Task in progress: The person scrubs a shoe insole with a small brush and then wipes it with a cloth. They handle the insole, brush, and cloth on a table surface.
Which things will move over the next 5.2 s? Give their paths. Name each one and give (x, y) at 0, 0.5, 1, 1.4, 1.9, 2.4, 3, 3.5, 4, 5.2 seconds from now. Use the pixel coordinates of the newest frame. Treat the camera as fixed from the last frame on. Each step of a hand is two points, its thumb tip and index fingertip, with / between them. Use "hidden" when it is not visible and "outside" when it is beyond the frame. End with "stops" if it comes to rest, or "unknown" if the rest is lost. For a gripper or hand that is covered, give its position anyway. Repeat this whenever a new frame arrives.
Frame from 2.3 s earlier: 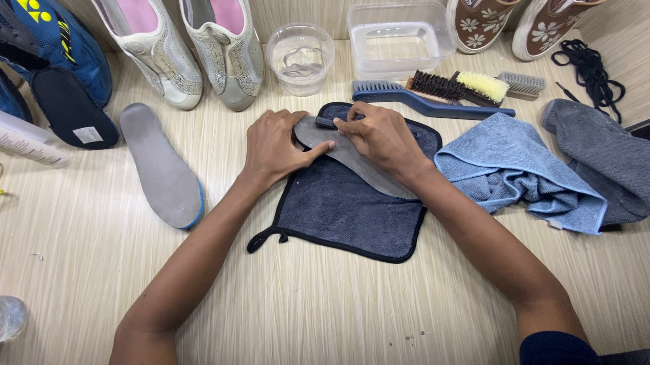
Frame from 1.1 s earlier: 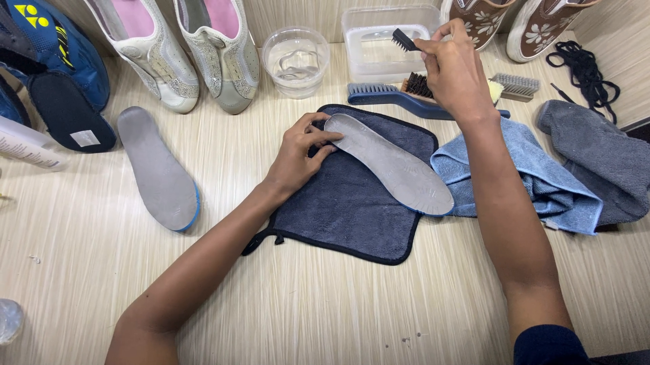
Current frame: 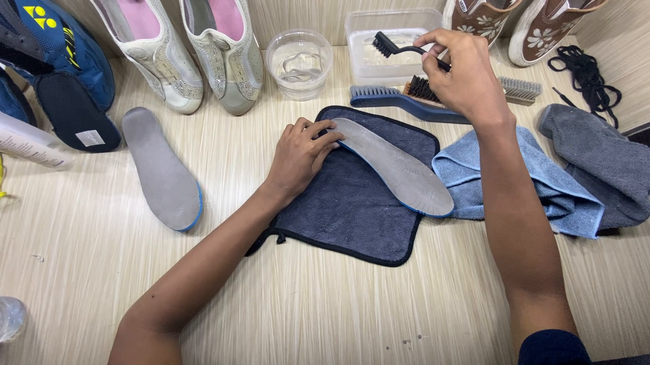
small black brush: (410, 50) (366, 129) (362, 123) (373, 128) (384, 131) (367, 128) (370, 128) (383, 137) (376, 131) (352, 124)
left hand: (336, 144)/(341, 135) (336, 145)/(342, 142) (333, 146)/(337, 143) (334, 146)/(335, 146) (334, 146)/(333, 147) (335, 145)/(332, 145) (333, 143)/(331, 144) (334, 144)/(332, 145) (335, 145)/(331, 146) (328, 140)/(329, 138)
right hand: (430, 54)/(412, 48) (370, 134)/(369, 128) (364, 130)/(354, 120) (376, 130)/(364, 123) (387, 129)/(377, 123) (372, 130)/(361, 126) (370, 133)/(362, 124) (388, 134)/(373, 127) (378, 132)/(367, 124) (350, 132)/(341, 123)

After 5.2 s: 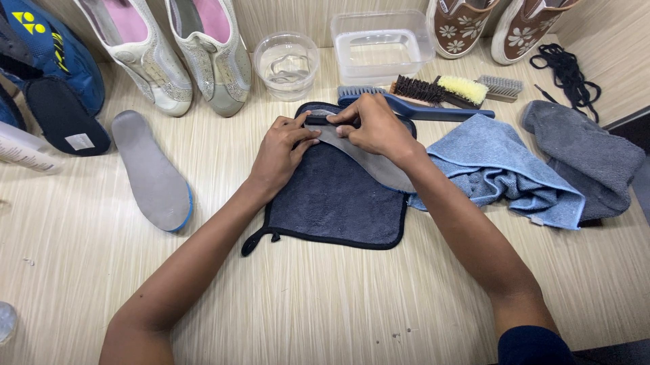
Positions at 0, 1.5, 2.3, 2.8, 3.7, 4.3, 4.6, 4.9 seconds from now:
gray insole with blue edge: (370, 160) (367, 153) (365, 153) (359, 153) (354, 153) (354, 154) (365, 155) (366, 156)
left hand: (316, 138)/(317, 136) (316, 140)/(318, 135) (314, 140)/(315, 133) (311, 141)/(315, 133) (313, 141)/(314, 133) (314, 141)/(300, 124) (315, 142)/(307, 117) (314, 141)/(308, 115)
right hand: (337, 130)/(328, 121) (350, 120)/(341, 114) (352, 124)/(340, 114) (338, 117)/(329, 110) (345, 124)/(340, 134) (331, 127)/(321, 123) (340, 128)/(326, 127) (344, 131)/(331, 129)

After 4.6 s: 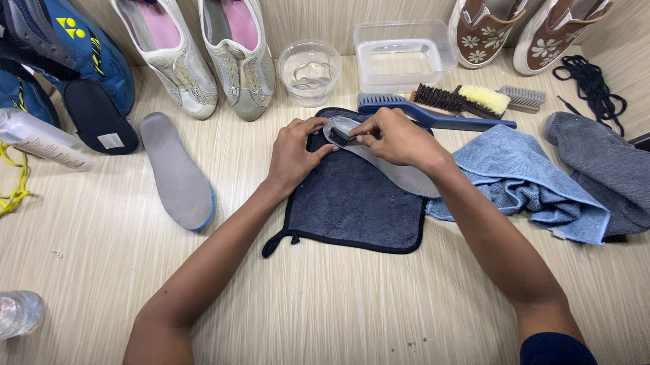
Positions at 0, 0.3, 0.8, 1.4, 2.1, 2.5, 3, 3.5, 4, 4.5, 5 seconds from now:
right hand: (360, 136)/(346, 135) (364, 139)/(351, 136) (374, 141)/(360, 138) (362, 139)/(349, 136) (359, 137)/(347, 134) (362, 137)/(349, 137) (365, 134)/(353, 132) (367, 137)/(353, 135) stops

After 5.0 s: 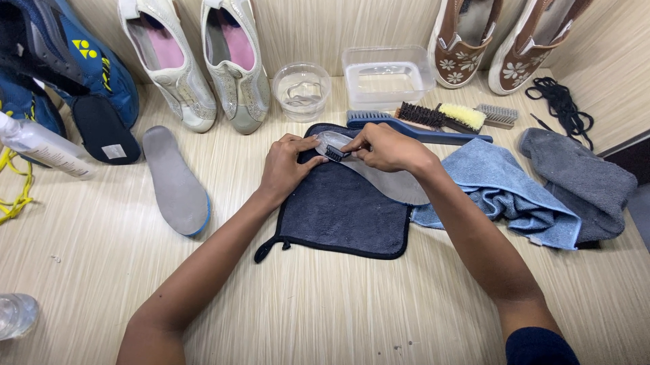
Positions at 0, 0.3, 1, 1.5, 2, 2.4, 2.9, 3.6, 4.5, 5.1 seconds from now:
right hand: (355, 152)/(342, 151) (352, 150)/(341, 150) (354, 152)/(343, 151) (354, 149)/(341, 151) (348, 147)/(335, 146) (352, 148)/(338, 146) (342, 149)/(329, 145) (351, 150)/(338, 150) (354, 148)/(343, 145) (349, 149)/(336, 147)

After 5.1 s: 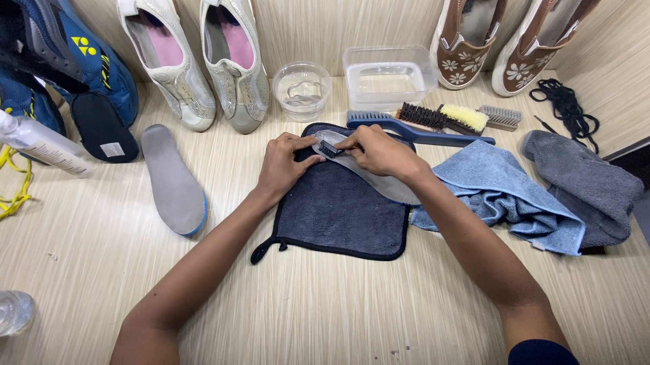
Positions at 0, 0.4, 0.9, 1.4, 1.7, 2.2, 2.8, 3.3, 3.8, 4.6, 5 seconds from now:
gray insole with blue edge: (367, 173) (367, 178) (374, 171) (377, 169) (376, 175) (350, 154) stops
small black brush: (346, 151) (335, 152) (357, 151) (378, 153) (359, 153) (347, 144) (366, 149) (373, 148) (371, 153) (366, 152) (372, 146)
left hand: (322, 158)/(318, 140) (323, 159)/(318, 134) (325, 158)/(322, 140) (325, 165)/(317, 162) (325, 153)/(328, 145) (310, 145)/(320, 128) (310, 139)/(322, 124) (313, 147)/(326, 135) (318, 152)/(325, 139) stops
right hand: (349, 149)/(336, 147) (343, 152)/(327, 150) (360, 149)/(342, 149) (380, 151)/(364, 152) (357, 151)/(347, 145) (340, 147)/(337, 142) (347, 145)/(355, 147) (355, 144)/(360, 148) (350, 150)/(356, 154) (342, 146)/(350, 151) (349, 137)/(359, 145)

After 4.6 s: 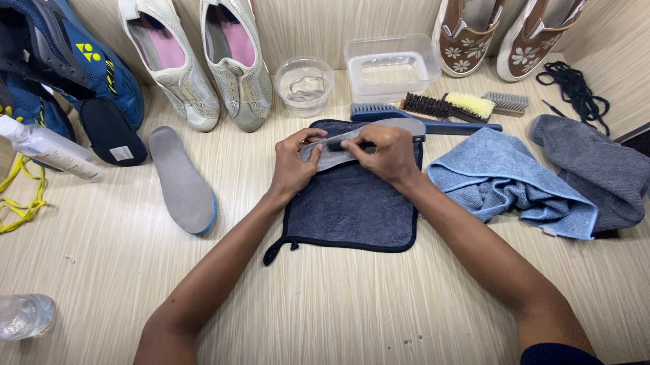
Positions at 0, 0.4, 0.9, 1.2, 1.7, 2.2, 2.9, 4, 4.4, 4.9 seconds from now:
gray insole with blue edge: (353, 142) (353, 146) (360, 139) (360, 138) (367, 145) (347, 144) (347, 153) (367, 155) (388, 146) (339, 154)
small black brush: (369, 146) (376, 141) (363, 156) (368, 153) (408, 135) (423, 131) (411, 127) (417, 145) (420, 155) (420, 155)
light blue cloth: (512, 181) (512, 181) (512, 181) (512, 181) (512, 181) (512, 181) (512, 181) (430, 178) (388, 182) (406, 179)
left hand: (321, 147)/(327, 133) (321, 146)/(328, 133) (321, 147)/(328, 134) (320, 148)/(329, 134) (310, 145)/(326, 133) (332, 163)/(326, 140) (329, 198)/(337, 131) (318, 137)/(336, 129) (314, 136)/(328, 139) (317, 137)/(338, 146)
right hand: (345, 141)/(353, 145) (352, 132)/(361, 139) (336, 153)/(344, 154) (341, 150)/(347, 152) (371, 122)/(381, 129) (403, 102)/(401, 114) (409, 136)/(409, 118) (415, 112)/(423, 106) (331, 178)/(325, 158) (367, 149)/(376, 139)

